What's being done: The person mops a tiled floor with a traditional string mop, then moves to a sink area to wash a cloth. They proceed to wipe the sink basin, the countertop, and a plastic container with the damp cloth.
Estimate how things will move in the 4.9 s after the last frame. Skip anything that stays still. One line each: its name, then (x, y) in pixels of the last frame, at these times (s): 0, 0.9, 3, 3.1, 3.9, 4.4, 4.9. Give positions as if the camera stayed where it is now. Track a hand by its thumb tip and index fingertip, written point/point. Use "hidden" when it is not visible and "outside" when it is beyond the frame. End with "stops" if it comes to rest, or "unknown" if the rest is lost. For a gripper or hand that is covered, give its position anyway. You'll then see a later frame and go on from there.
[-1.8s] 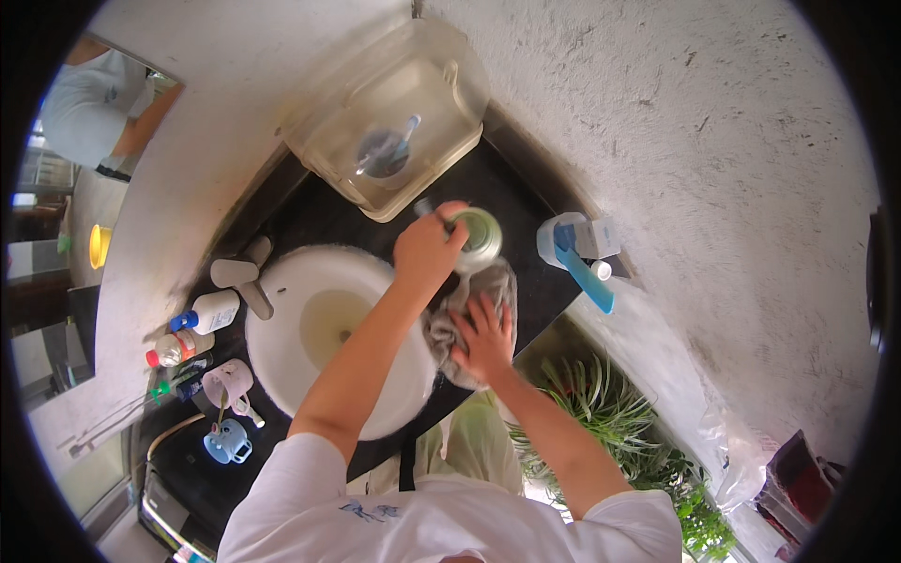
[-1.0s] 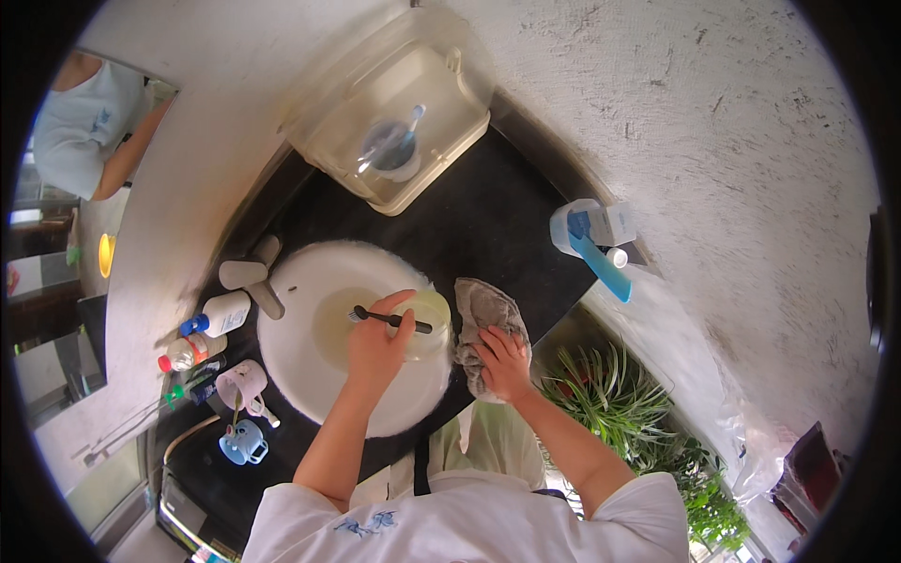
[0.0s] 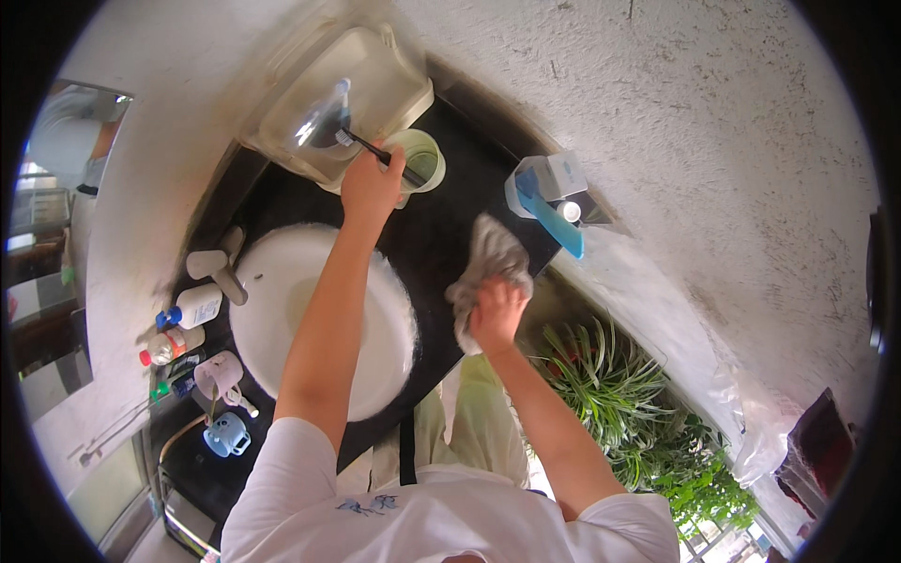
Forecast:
grey cleaning cloth: (489, 274) (488, 291) (426, 268) (431, 273) (394, 240) (370, 239) (370, 239)
pale green mug with black toothbrush: (414, 160) (445, 172) (487, 169) (490, 173) (455, 185) stops
beige plastic container with clear lid: (341, 106) (341, 106) (341, 106) (341, 106) (320, 106) (352, 100) (332, 102)
light blue cup with blue comb: (532, 189) (527, 184) (511, 217) stops
left hand: (404, 151)/(392, 150) (516, 196)/(496, 177) (465, 172)/(450, 152) (470, 171)/(449, 153) (388, 132)/(384, 111) (354, 188)/(351, 175) (367, 200)/(351, 185)
right hand: (475, 308)/(478, 291) (485, 305)/(483, 292) (433, 294)/(430, 274) (438, 302)/(435, 282) (387, 202)/(393, 168) (391, 158)/(403, 127) (391, 106)/(403, 85)

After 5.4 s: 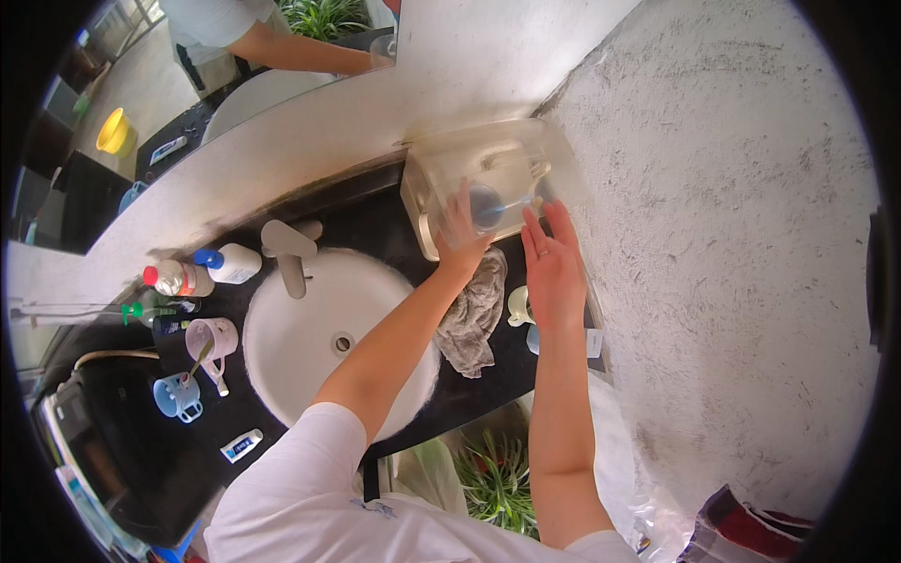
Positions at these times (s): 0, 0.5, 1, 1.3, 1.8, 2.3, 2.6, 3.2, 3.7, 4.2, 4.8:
grey cleaning cloth: (472, 317) (472, 317) (464, 323) (458, 389) (504, 283) (498, 199) (462, 321) (335, 459) (278, 488) (312, 526) (354, 491)
beige plastic container with clear lid: (486, 186) (476, 195) (476, 195) (476, 195) (476, 195) (472, 199) (418, 257) (333, 343) (345, 419) (342, 396) (355, 375)
white-grey mug with blue toothbrush: (481, 208) (482, 314) (246, 432) (229, 412) stops
left hand: (495, 231)/(466, 182) (486, 333)/(463, 285) (271, 428)/(225, 421) (255, 409)/(212, 401) (255, 433)/(211, 429) (353, 374)/(326, 345) (364, 322)/(342, 312) (282, 438)/(281, 403) (272, 470)/(270, 435) (269, 467)/(262, 419) (281, 461)/(286, 431)
right hand: (554, 241)/(555, 209) (482, 394)/(483, 374) (449, 325)/(456, 302) (462, 393)/(468, 382) (556, 269)/(527, 245) (525, 179)/(512, 169) (495, 250)/(474, 238) (330, 437)/(335, 374) (290, 459)/(266, 427) (373, 512)/(349, 481) (364, 454)/(351, 421)

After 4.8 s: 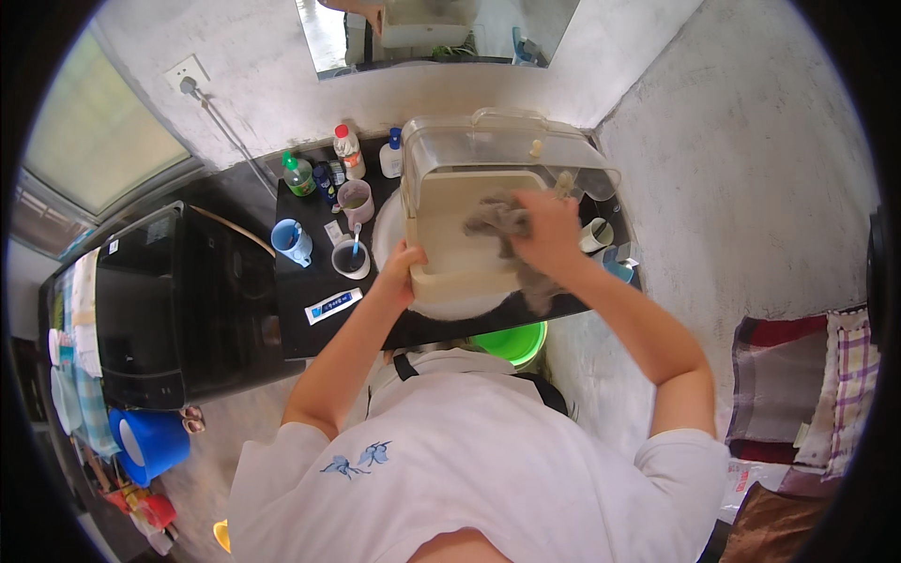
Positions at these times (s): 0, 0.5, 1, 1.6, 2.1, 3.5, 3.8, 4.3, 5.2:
grey cleaning cloth: (510, 239) (493, 233) (511, 226) (574, 237) (564, 238) (489, 191) (557, 176) (576, 239) (529, 277)
beige plastic container with clear lid: (500, 211) (497, 222) (500, 209) (489, 201) (493, 185) (498, 203) (492, 221) (469, 189) (464, 154)
left hand: (426, 257)/(435, 240) (436, 269)/(445, 245) (443, 256)/(440, 232) (419, 254)/(397, 213) (436, 234)/(419, 201) (470, 245)/(414, 204) (453, 264)/(412, 223) (424, 251)/(428, 232) (431, 217)/(426, 200)
right hand: (506, 243)/(509, 210) (505, 246)/(499, 231) (538, 201)/(517, 192) (613, 228)/(585, 200) (596, 213)/(572, 201) (470, 194)/(462, 182) (546, 149)/(529, 133) (588, 199)/(575, 182) (543, 252)/(532, 216)

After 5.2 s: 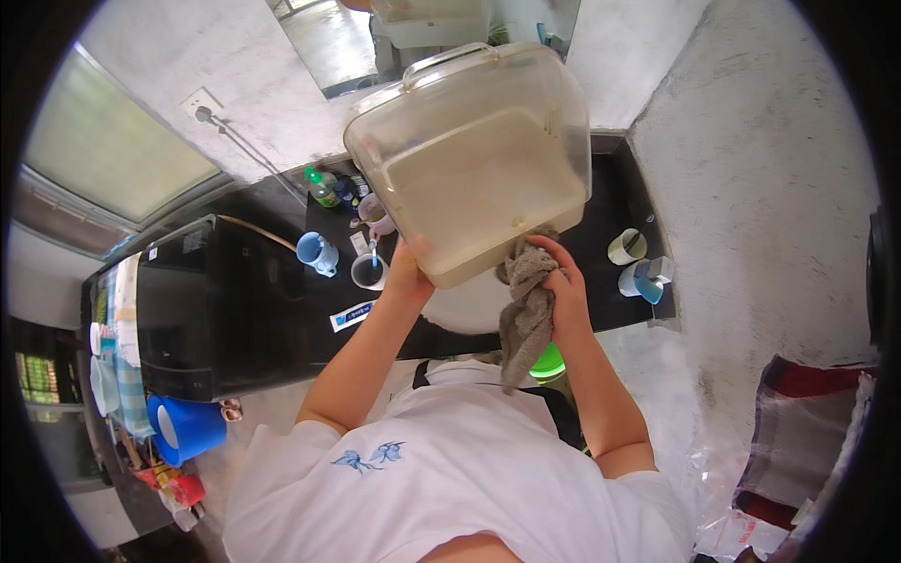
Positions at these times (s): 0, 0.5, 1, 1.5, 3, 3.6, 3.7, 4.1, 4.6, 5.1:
grey cleaning cloth: (527, 303) (566, 233) (478, 260) (485, 277) (581, 255) (581, 173) (546, 179) (528, 200) (567, 295) (557, 298)
beige plastic container with clear lid: (472, 166) (500, 211) (504, 230) (497, 225) (434, 190) (404, 211) (404, 216) (415, 220) (466, 233) (561, 195)
left hand: (430, 237)/(430, 218) (439, 267)/(434, 232) (447, 285)/(451, 262) (436, 278)/(450, 264) (408, 255)/(410, 235) (406, 271)/(405, 255) (406, 276)/(403, 261) (409, 284)/(409, 270) (427, 295)/(431, 275) (500, 254)/(489, 222)
right hand: (542, 276)/(533, 235) (579, 199)/(563, 178) (467, 258)/(459, 244) (495, 301)/(482, 279) (558, 266)/(565, 247) (567, 164)/(585, 159) (533, 171)/(549, 164) (524, 202)/(519, 198) (558, 296)/(563, 280) (626, 176)/(626, 164)

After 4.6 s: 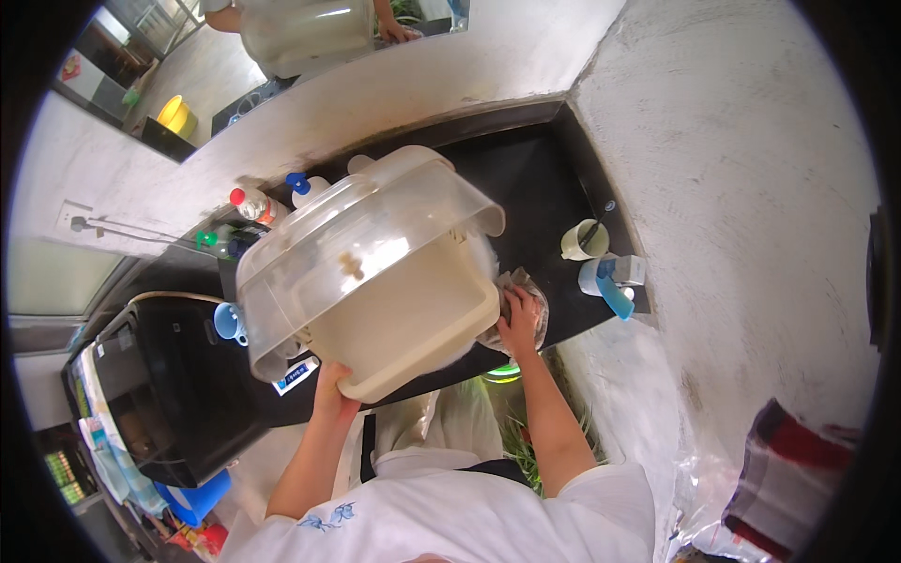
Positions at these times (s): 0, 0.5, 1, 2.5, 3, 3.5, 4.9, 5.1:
grey cleaning cloth: (518, 310) (507, 315) (507, 315) (507, 315) (507, 315) (507, 315) (370, 176) (379, 191)
beige plastic container with clear lid: (377, 279) (484, 218) (516, 154) (528, 141) stops
white-grey mug with blue toothbrush: hidden hidden hidden (302, 331) (491, 243) (524, 148) stops
pink mug with olive toothbrush: (279, 266) (279, 266) (279, 266) (279, 266) (279, 266) (279, 266) (288, 274) (294, 323)
left hand: (349, 369)/(351, 335) (423, 297)/(405, 250) (468, 208)/(445, 174) (315, 358)/(287, 328) (373, 343)/(365, 308) (392, 334)/(383, 306) (291, 292)/(280, 277) (293, 343)/(282, 324)
right hand: (509, 309)/(511, 291) (575, 199)/(572, 167) (583, 148)/(587, 132) (308, 351)/(307, 307) (482, 251)/(516, 223) (511, 158)/(547, 142) (383, 198)/(366, 173) (388, 217)/(373, 193)

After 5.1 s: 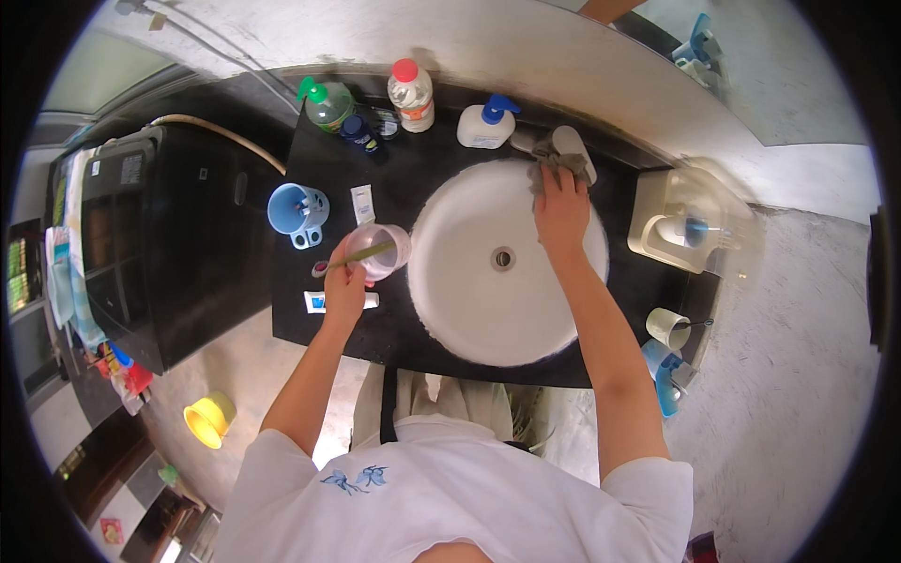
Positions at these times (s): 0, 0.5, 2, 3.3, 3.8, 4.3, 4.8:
grey cleaning cloth: (559, 172) (520, 241) (422, 178) (386, 236) (349, 294) (371, 337) (522, 373)
pink mug with olive toothbrush: (377, 251) (330, 274) (321, 269) (333, 265) (281, 317) (288, 332) (409, 323)
blue and white toothpaste tube: (338, 301) (338, 301) (338, 301) (319, 338) (281, 377) (303, 396) (394, 394)
small white tube: (363, 204) (363, 204) (366, 284) (297, 309) (258, 358) (276, 383) (366, 362)
left hand: (358, 267)/(353, 236) (319, 295)/(308, 268) (411, 301)/(418, 282) (317, 308)/(313, 294) (276, 350)/(277, 349) (288, 365)/(292, 365) (388, 358)/(390, 359)
right hand: (543, 198)/(547, 167) (515, 226)/(518, 205) (412, 190)/(404, 158) (380, 237)/(372, 204) (337, 301)/(333, 264) (371, 368)/(351, 349) (517, 388)/(511, 377)

